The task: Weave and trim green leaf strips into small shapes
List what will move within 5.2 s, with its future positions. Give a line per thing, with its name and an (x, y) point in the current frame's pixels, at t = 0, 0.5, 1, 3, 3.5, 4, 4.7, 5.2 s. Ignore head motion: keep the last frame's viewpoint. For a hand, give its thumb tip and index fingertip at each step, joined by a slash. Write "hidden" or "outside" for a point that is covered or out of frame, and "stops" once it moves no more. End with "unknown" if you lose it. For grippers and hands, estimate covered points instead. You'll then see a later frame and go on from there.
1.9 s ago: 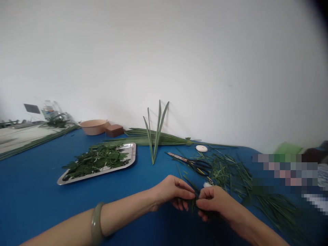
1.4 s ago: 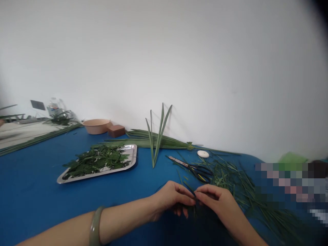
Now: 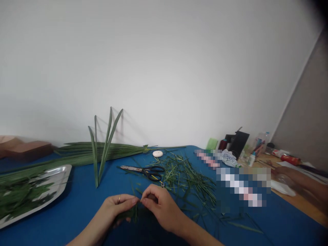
smartphone with lit screen: (241, 190) (241, 190) (241, 190) (241, 190) (246, 190) (245, 185) (246, 189) (219, 189)
left hand: (138, 195)/(138, 203) (138, 195)/(138, 200) (136, 196)/(138, 200) (136, 193)/(135, 194) (135, 194)/(134, 195) (135, 193)/(136, 196) (135, 192)/(136, 196) (139, 196)/(139, 200)
right hand: (144, 201)/(143, 203) (145, 201)/(144, 203) (141, 207)/(139, 214) (263, 191)/(266, 181) (250, 198)/(258, 184) (261, 199)/(257, 180) (260, 199)/(262, 180) (218, 184)/(214, 183)

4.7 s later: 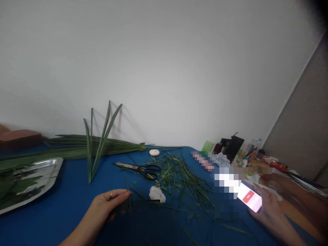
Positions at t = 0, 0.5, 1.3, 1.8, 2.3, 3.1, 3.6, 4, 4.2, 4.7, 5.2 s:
woven green leaf piece: (129, 203) (131, 206) (138, 202) (136, 203) (136, 205) (135, 194) (138, 197) (134, 197) stops
smartphone with lit screen: (240, 191) (218, 193) stops
left hand: (130, 190)/(130, 193) (135, 194)/(134, 198) (135, 199)/(135, 205) (133, 204)/(133, 202) (133, 218)/(137, 208) (131, 193)/(132, 200) (137, 203)/(139, 203) (134, 197)/(134, 198) (133, 196)/(134, 200) (133, 196)/(133, 196) (134, 202)/(132, 197)
right hand: (250, 202)/(253, 184) (214, 186)/(209, 184) (142, 195)/(139, 205) (140, 201)/(138, 202) (140, 202)/(142, 206) (159, 169)/(150, 193) (139, 189)/(140, 196) (135, 193)/(135, 196) (136, 193)/(136, 199) stops

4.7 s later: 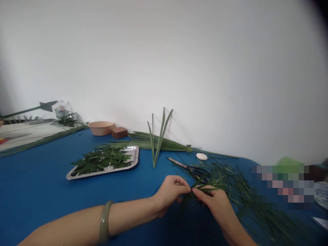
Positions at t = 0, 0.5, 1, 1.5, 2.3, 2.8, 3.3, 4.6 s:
woven green leaf piece: (192, 191) (192, 192) (191, 192) (192, 192) (191, 194) (192, 194) (192, 194) (187, 196)
smartphone with lit screen: (322, 223) (322, 223) (322, 223) (322, 223) (322, 223) (322, 223) (322, 223) outside
left hand: (192, 190)/(190, 189) (193, 195)/(190, 191) (192, 190)/(191, 193) (192, 191)/(190, 191) (192, 190)/(191, 196) (193, 190)/(193, 196) (192, 188)/(190, 195) (190, 191)/(180, 196)
right hand: (193, 188)/(193, 193) (193, 189)/(192, 193) (193, 188)/(192, 194) (193, 189)/(191, 195) (196, 192)/(193, 198) (197, 191)/(195, 199) (197, 192)/(195, 198) outside

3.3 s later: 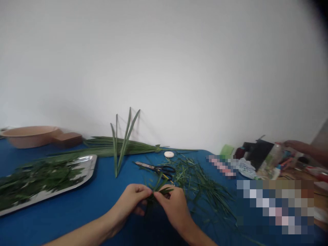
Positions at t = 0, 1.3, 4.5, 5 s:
smartphone with lit screen: (272, 208) (270, 207) (263, 226) (263, 221)
left hand: (153, 189)/(152, 196) (153, 191)/(145, 199) unknown
right hand: (158, 191)/(156, 197) (278, 221)/(292, 206) (272, 212)/(274, 200) (268, 211)/(273, 198)

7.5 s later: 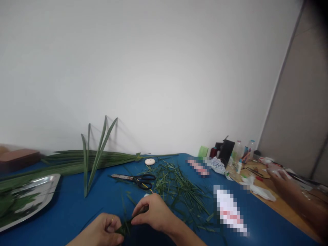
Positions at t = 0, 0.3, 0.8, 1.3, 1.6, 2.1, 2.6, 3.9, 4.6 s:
woven green leaf piece: (126, 226) (125, 223) (127, 219) (124, 213) (126, 214) (119, 208) (119, 207) (116, 212) (116, 211)
left hand: (127, 237)/(119, 239) (124, 230)/(121, 234) (124, 224)/(123, 230) (122, 220)/(126, 225) (121, 222)/(124, 223) (117, 215)/(120, 209) (113, 215)/(119, 212) (116, 218)/(120, 220) (119, 215)/(116, 223)
right hand: (131, 226)/(131, 218) (130, 221)/(131, 214) (135, 209)/(134, 207) (128, 217)/(126, 212) (127, 215)/(125, 213) (121, 212)/(114, 210) (119, 217)/(115, 210) (128, 215)/(121, 213) (125, 214)/(122, 214)

